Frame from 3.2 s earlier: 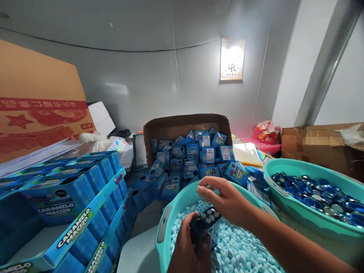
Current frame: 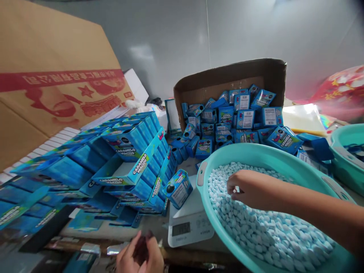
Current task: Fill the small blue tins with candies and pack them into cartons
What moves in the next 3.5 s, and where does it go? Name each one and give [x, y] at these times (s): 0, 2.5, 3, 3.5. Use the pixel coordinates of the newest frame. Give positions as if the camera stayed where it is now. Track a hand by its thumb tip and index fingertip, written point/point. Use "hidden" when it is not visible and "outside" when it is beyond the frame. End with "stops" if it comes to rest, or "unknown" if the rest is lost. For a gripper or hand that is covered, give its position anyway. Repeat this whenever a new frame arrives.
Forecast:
small blue candy tin: [179, 190] [174, 198] [186, 191] [186, 191]
right hand: [234, 196]/[233, 199] [182, 204]/[157, 188] [198, 174]/[183, 178] [244, 216]/[236, 210]

